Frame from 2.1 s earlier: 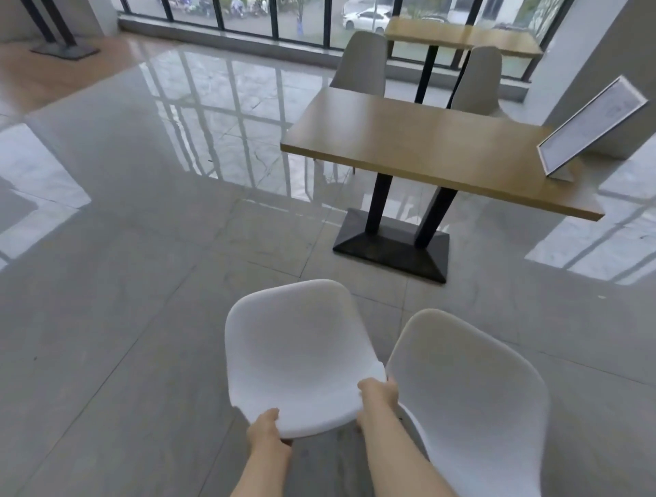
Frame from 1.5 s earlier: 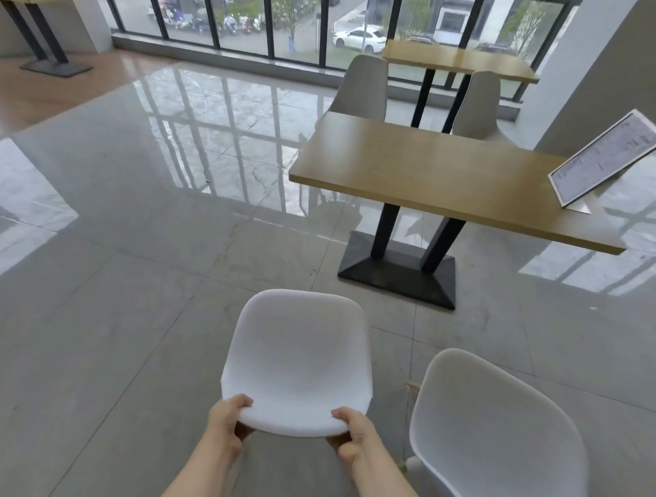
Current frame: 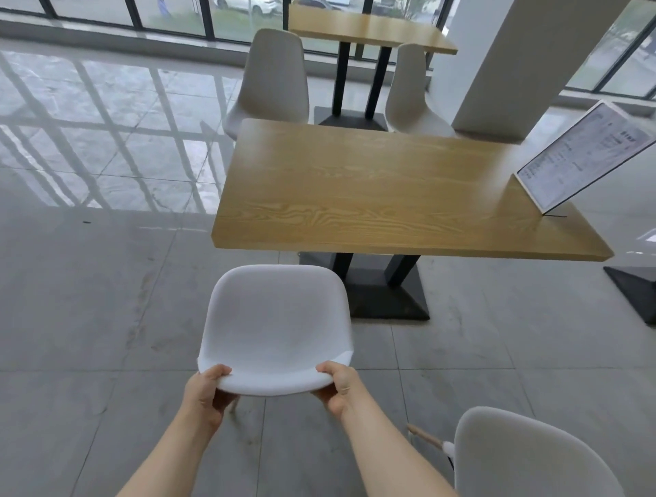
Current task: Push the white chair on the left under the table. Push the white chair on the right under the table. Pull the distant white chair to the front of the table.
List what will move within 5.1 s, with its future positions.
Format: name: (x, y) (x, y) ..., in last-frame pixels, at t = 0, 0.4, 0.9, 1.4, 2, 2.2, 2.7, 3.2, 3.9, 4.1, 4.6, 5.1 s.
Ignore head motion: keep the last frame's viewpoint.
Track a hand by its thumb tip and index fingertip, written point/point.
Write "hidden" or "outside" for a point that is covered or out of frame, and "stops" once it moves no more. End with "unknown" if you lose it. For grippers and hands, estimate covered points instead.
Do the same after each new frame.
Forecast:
white plastic chair: (528, 459) (528, 459) (528, 459) outside outside (526, 489) (493, 388) (463, 335) (467, 329) (466, 333) (450, 317) (450, 317)
left hand: (231, 373)/(230, 363) (234, 390)/(251, 386) outside outside outside outside outside (569, 389)/(554, 381) (573, 377)/(567, 371) (566, 385)/(550, 382) outside/(634, 320) outside
right hand: (314, 376)/(314, 363) (375, 401)/(378, 382) outside outside outside outside outside (616, 395)/(620, 386) (617, 379)/(616, 370) (621, 389)/(613, 380) outside outside

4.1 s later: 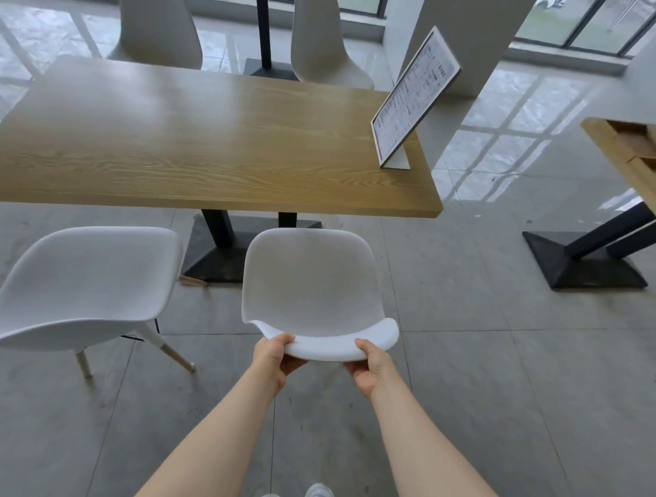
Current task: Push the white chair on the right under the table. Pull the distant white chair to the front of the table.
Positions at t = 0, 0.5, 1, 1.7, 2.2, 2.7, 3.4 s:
white plastic chair: (315, 294) (330, 266) stops
left hand: (294, 340)/(289, 337) (382, 278)/(375, 271) (520, 189)/(517, 191) (500, 73)/(501, 76) (451, 24)/(450, 28) outside outside
right hand: (350, 344)/(357, 335) (460, 333)/(459, 321) (591, 211)/(587, 204) (558, 82)/(553, 79) (505, 11)/(499, 10) outside outside

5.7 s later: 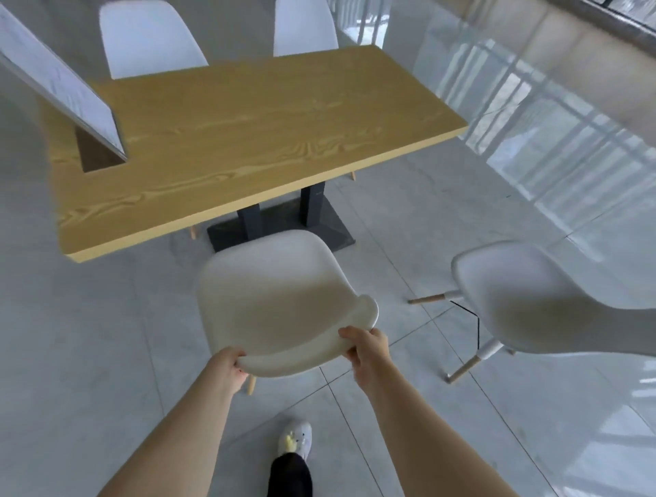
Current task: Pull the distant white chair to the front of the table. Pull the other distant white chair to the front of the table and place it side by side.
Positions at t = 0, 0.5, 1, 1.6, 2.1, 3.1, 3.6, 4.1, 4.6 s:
white plastic chair: (282, 302) (263, 299) (261, 290) (257, 284) (257, 284) (257, 284) (257, 284) (257, 284) (263, 287)
white plastic chair: (538, 302) (538, 302) (538, 302) (538, 302) (538, 302) (515, 264) (445, 225) (444, 207) (454, 199)
right hand: (340, 335)/(344, 329) (305, 308)/(308, 300) (337, 294)/(328, 291) (545, 297)/(528, 284) outside (638, 256)/(649, 252) (531, 210)/(540, 205) (520, 192)/(523, 191) (504, 207)/(499, 207)

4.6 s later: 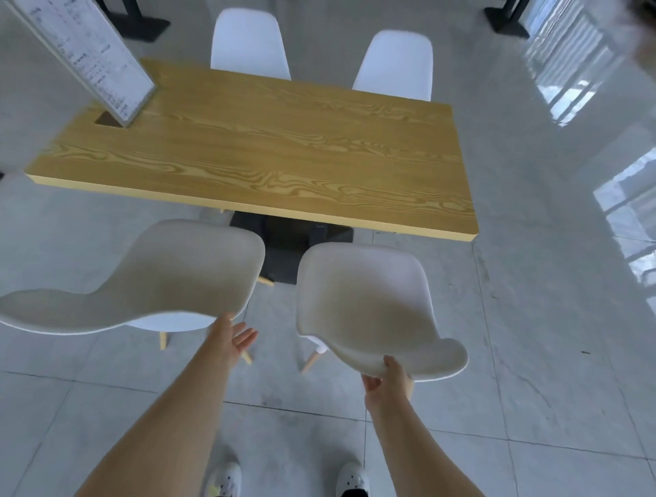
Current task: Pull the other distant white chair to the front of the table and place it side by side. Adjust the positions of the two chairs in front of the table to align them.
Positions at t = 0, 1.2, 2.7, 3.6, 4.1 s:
white plastic chair: (371, 309) (341, 313) (364, 323) stops
left hand: (236, 312)/(235, 318) (118, 325)/(120, 311) (504, 366)/(509, 366) (616, 165)/(627, 164) (583, 100)/(590, 98)
right hand: (382, 355)/(388, 352) (310, 349)/(314, 347) (646, 431)/(630, 408) outside (639, 91)/(623, 95)

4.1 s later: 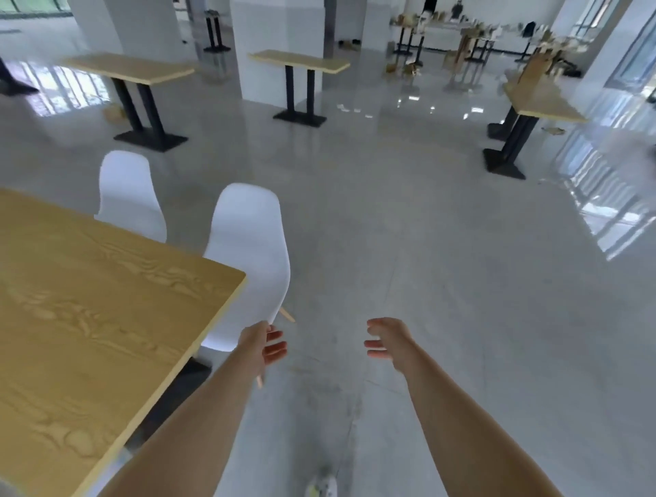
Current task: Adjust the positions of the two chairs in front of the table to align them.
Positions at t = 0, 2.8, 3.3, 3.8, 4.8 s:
white plastic chair: (249, 261) (239, 258) (240, 260) (223, 244) (217, 253)
white plastic chair: (130, 200) (121, 205) (118, 214) (122, 213) (129, 210)
left hand: (268, 331)/(277, 331) (240, 175)/(250, 186) (234, 188)/(233, 185) (217, 175)/(216, 171) (211, 182)/(212, 177)
right hand: (372, 327)/(366, 324) (133, 144)/(133, 149) (131, 155)/(131, 160) (143, 166)/(142, 163) (153, 165)/(151, 162)

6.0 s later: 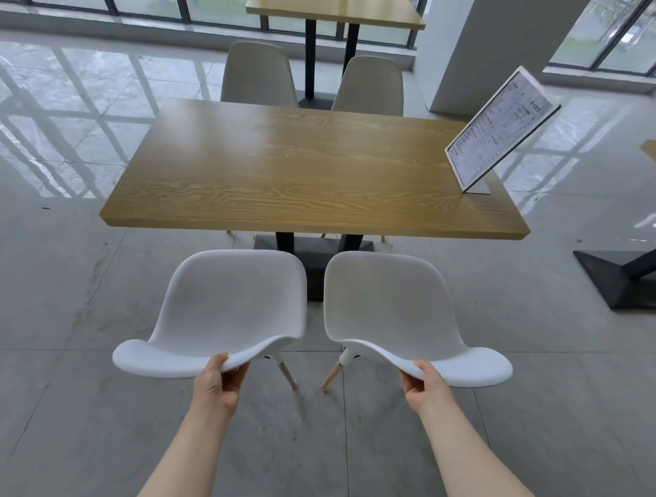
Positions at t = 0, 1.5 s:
white plastic chair: (402, 318) (415, 324)
left hand: (231, 353)/(226, 356) (234, 417)/(228, 395)
right hand: (412, 362)/(416, 363) (430, 388)/(422, 379)

